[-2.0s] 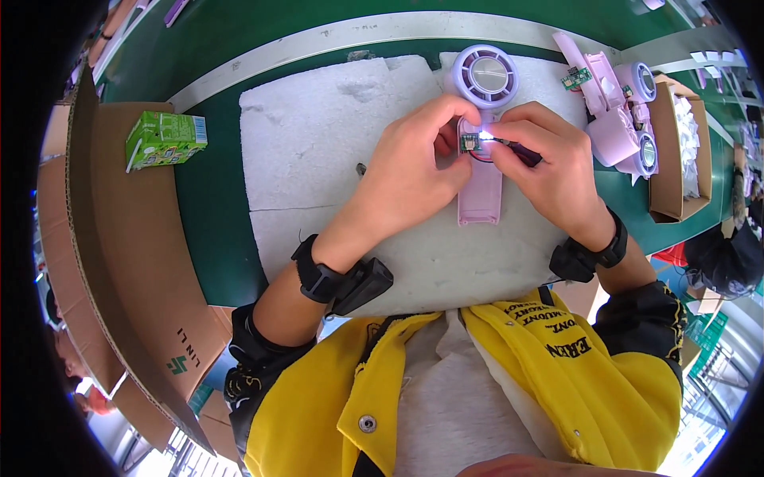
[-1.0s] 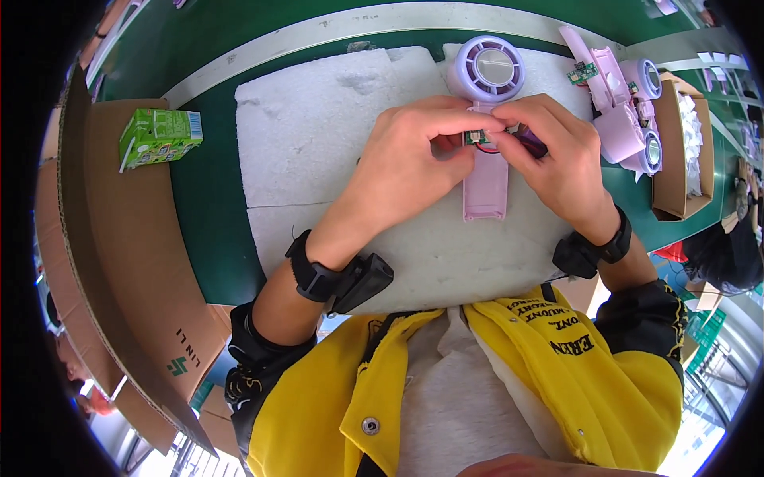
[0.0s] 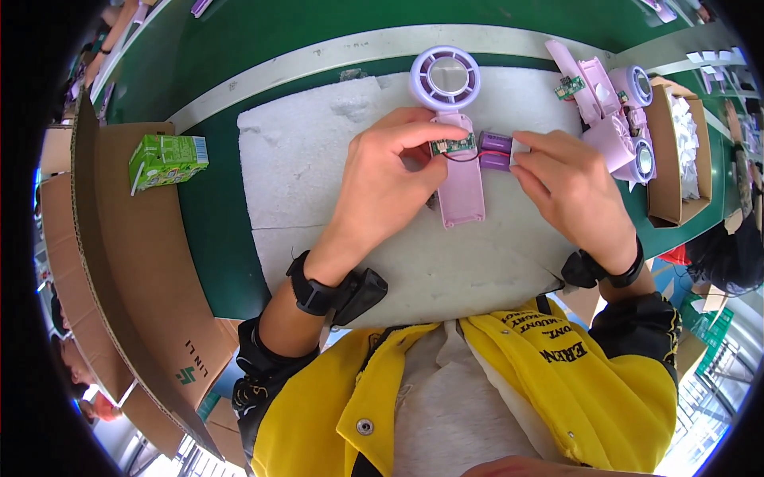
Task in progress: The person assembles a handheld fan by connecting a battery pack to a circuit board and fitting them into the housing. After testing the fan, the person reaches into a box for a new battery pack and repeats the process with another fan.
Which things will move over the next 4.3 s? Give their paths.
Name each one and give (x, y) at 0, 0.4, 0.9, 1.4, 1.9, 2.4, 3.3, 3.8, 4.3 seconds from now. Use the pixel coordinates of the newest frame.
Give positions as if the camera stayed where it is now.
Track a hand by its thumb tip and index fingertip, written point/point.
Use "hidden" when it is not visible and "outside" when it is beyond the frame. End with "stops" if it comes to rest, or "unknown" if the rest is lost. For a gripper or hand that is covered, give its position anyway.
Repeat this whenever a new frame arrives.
lilac handheld fan housing: (452, 126) (454, 125) (454, 129) (456, 126) (460, 124) (484, 123) (473, 122) (455, 128) (452, 130)
purple battery pack: (503, 151) (502, 152) (492, 168) (494, 166) (499, 174) (499, 174) (499, 174) (518, 192) (518, 206)
lilac handheld fan housing: hidden hidden hidden hidden hidden outside (226, 154) stops
small green circuit board: (454, 145) (456, 142) (462, 143) (464, 138) (471, 134) (496, 132) (486, 129) (463, 140) (467, 148)
left hand: (436, 161)/(460, 133) (440, 158)/(465, 130) (448, 156)/(469, 129) (449, 152)/(473, 126) (460, 148)/(481, 123) (477, 141)/(498, 118) (478, 137)/(497, 121) (447, 154)/(472, 126) (448, 167)/(466, 136)
right hand: (523, 173)/(525, 161) (519, 168)/(523, 155) (527, 165)/(527, 156) (532, 159)/(531, 151) (609, 39)/(612, 31) outside (458, 158)/(452, 127) (523, 202)/(493, 129) (543, 269)/(479, 163)

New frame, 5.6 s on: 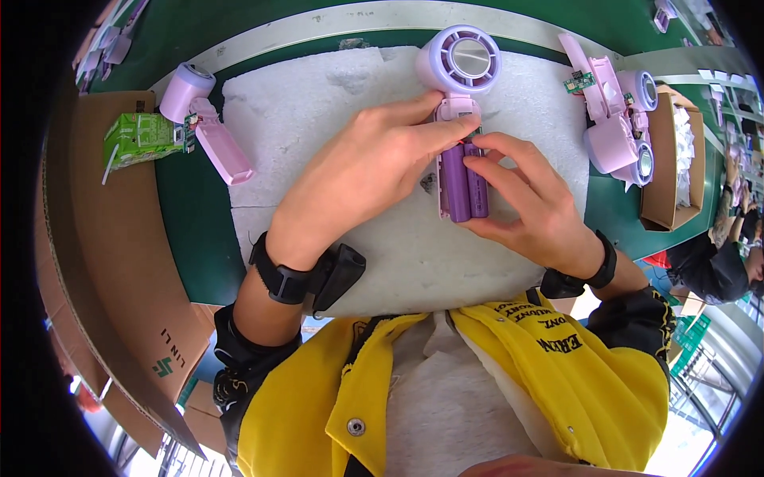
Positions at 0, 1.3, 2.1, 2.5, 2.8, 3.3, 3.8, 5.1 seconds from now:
lilac handheld fan housing: (458, 112) (478, 75) outside stops
purple battery pack: (464, 182) (485, 124) (641, 10) stops
lilac handheld fan housing: (204, 119) (204, 119) (204, 119) (214, 100) (290, 38) (498, 60) (550, 92) (541, 106)
left hand: (426, 146)/(477, 120) (469, 128)/(478, 88) (466, 125)/(473, 109) (455, 132)/(459, 107) (491, 107)/(497, 86) (526, 68)/(510, 54) (546, 106)/(553, 75) (515, 108)/(522, 96)
right hand: (474, 219)/(470, 165) (491, 155)/(489, 102) (380, 473)/outside (279, 152)/(229, 106) (365, 27)/outside (530, 159)/(514, 159) (150, 368)/(129, 343) unknown

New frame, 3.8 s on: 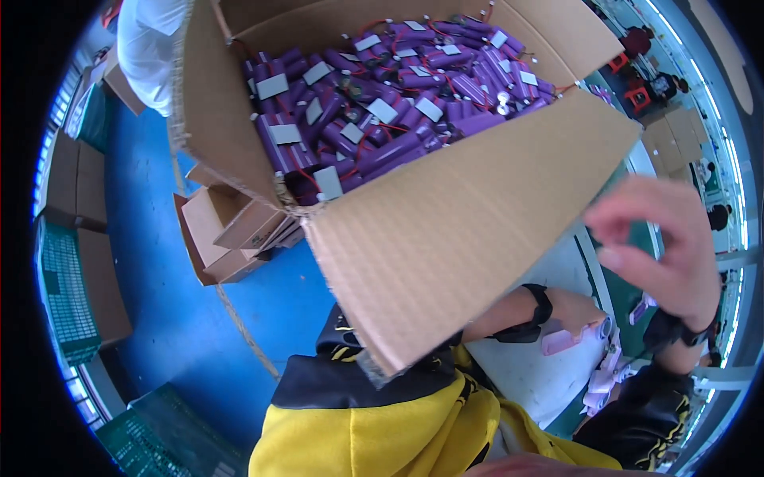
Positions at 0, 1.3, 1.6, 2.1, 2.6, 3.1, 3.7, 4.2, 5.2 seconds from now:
lilac handheld fan housing: (581, 333) (571, 335) (557, 318) (561, 310) (563, 312) stops
purple battery pack: hidden (680, 255) (590, 334) (565, 331) (548, 341) (544, 349) (547, 347) (567, 340) (553, 346)
small green circuit board: hidden hidden (577, 310) (550, 306) (558, 312) (539, 321) (539, 314) stops
left hand: (574, 337)/(587, 327) (561, 327)/(566, 325) (547, 314)/(552, 308) (537, 317)/(541, 306) (536, 316)/(550, 311) (531, 316)/(550, 321) (538, 318)/(555, 318) (547, 323)/(556, 318) (538, 317)/(556, 316)
right hand: (595, 257)/(588, 222) (680, 264)/(678, 242) (588, 324)/(596, 315) (552, 320)/(568, 321) (539, 326)/(554, 327) (537, 333)/(552, 330) (541, 334)/(556, 327) (552, 328)/(565, 324) (540, 334)/(547, 333)

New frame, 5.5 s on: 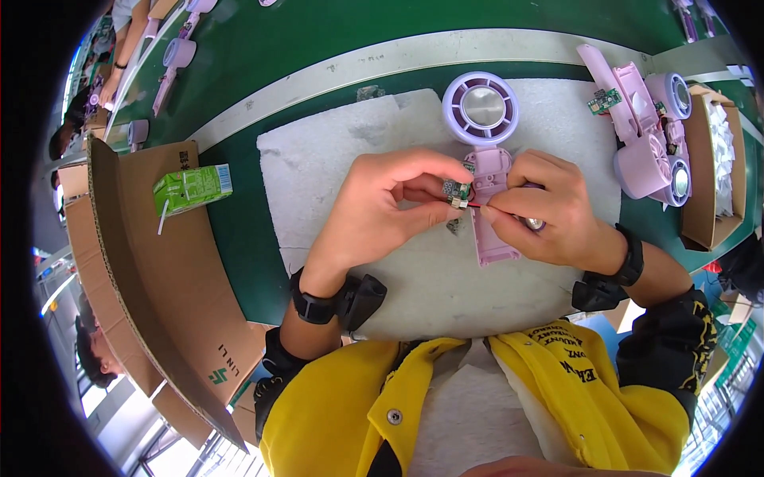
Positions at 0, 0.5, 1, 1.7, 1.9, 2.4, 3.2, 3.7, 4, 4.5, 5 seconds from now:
small green circuit board: (458, 192) (474, 186) (486, 185) (495, 180) (492, 178) (493, 172) (494, 174) (484, 180) (484, 178) (490, 172) (484, 183)
left hand: (451, 214)/(467, 179) (453, 207)/(479, 176) (461, 200)/(481, 170) (465, 199)/(483, 174) (470, 197)/(486, 167) (475, 191)/(484, 156) (463, 195)/(462, 188) (472, 202)/(477, 164) (471, 202)/(475, 163) (474, 190)/(486, 161) (453, 191)/(492, 172)
right hand: (492, 210)/(498, 208) (493, 213)/(494, 201) (492, 197)/(500, 169) (497, 193)/(493, 162) (495, 188)/(495, 157) (502, 181)/(506, 158) (505, 185)/(506, 168) (500, 188)/(497, 171) (500, 187)/(502, 170) (500, 185)/(506, 169) (517, 217)/(513, 178)

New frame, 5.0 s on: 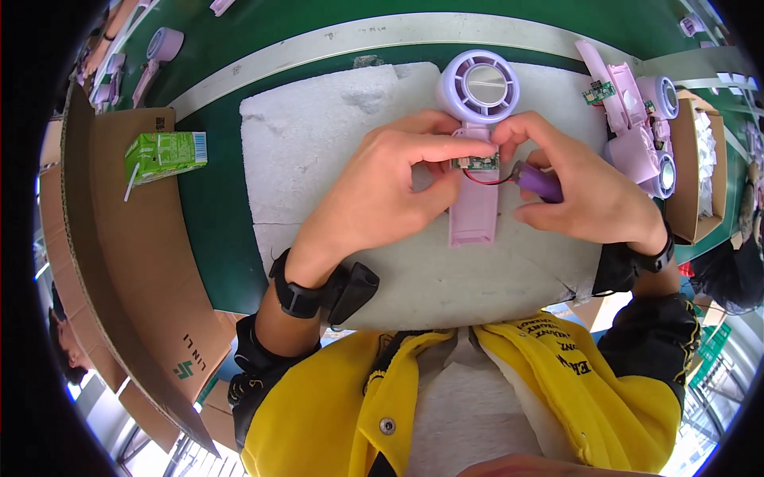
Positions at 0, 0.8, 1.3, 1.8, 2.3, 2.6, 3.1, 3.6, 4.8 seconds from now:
lilac handheld fan housing: (476, 141) (460, 129) (458, 128) (465, 128) (480, 128) (484, 126) (500, 113) (517, 118) (504, 122)
purple battery pack: (541, 184) (513, 156) (514, 156) (512, 160) (519, 168) stops
lilac handheld fan housing: hidden hidden hidden outside outside outside outside (303, 3) (274, 133)
small green circuit board: (476, 162) (458, 150) (457, 149) (465, 149) (480, 144) (484, 139) (502, 125) (523, 126) (505, 127)
left hand: (442, 170)/(486, 151) (429, 169)/(472, 137) (433, 169)/(469, 137) (446, 166)/(476, 138) (463, 162)/(490, 136) (476, 155)/(500, 127) (491, 141)/(511, 116) (506, 135)/(526, 117) (497, 142)/(513, 122)
right hand: (509, 198)/(507, 158) (541, 185)/(541, 171) (537, 187)/(540, 179) (540, 180)/(543, 169) (549, 170)/(549, 161) (603, 113)/(603, 103) outside (308, 1)/outside (355, 104)/(333, 71)

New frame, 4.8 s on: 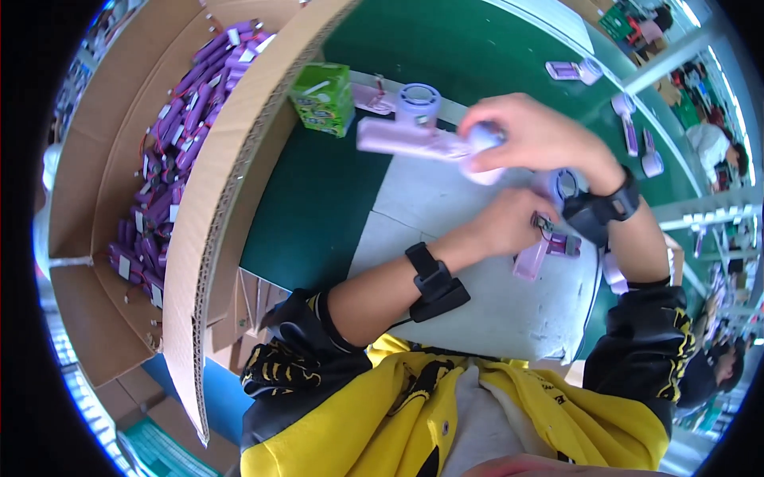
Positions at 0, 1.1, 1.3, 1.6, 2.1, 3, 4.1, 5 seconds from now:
lilac handheld fan housing: (544, 221) (554, 193) (558, 190) (562, 189) (561, 189) (557, 189) (546, 205) (596, 98)
purple battery pack: (563, 246) (565, 260) (576, 256) (570, 260) (529, 256) (524, 250) (521, 256) (596, 117)
lilac handheld fan housing: (442, 145) (422, 144) (422, 144) (422, 144) (422, 144) (422, 144) (422, 144) (469, 154)
small green circuit board: (543, 224) (521, 214) (521, 218) (531, 220) (534, 223) (532, 221) (527, 226) hidden
left hand: (535, 232)/(549, 223) (510, 225)/(530, 203) (507, 227)/(528, 205) (512, 229)/(532, 210) (517, 232)/(540, 211) (513, 226)/(541, 209) (514, 249)/(538, 216) (543, 235)/(559, 221)
right hand: (479, 163)/(468, 133) (566, 283)/(540, 223) (582, 300)/(545, 231) (564, 306)/(550, 233) (512, 295)/(530, 242) (514, 286)/(526, 253) (511, 286)/(527, 237) (512, 180)/(499, 138)

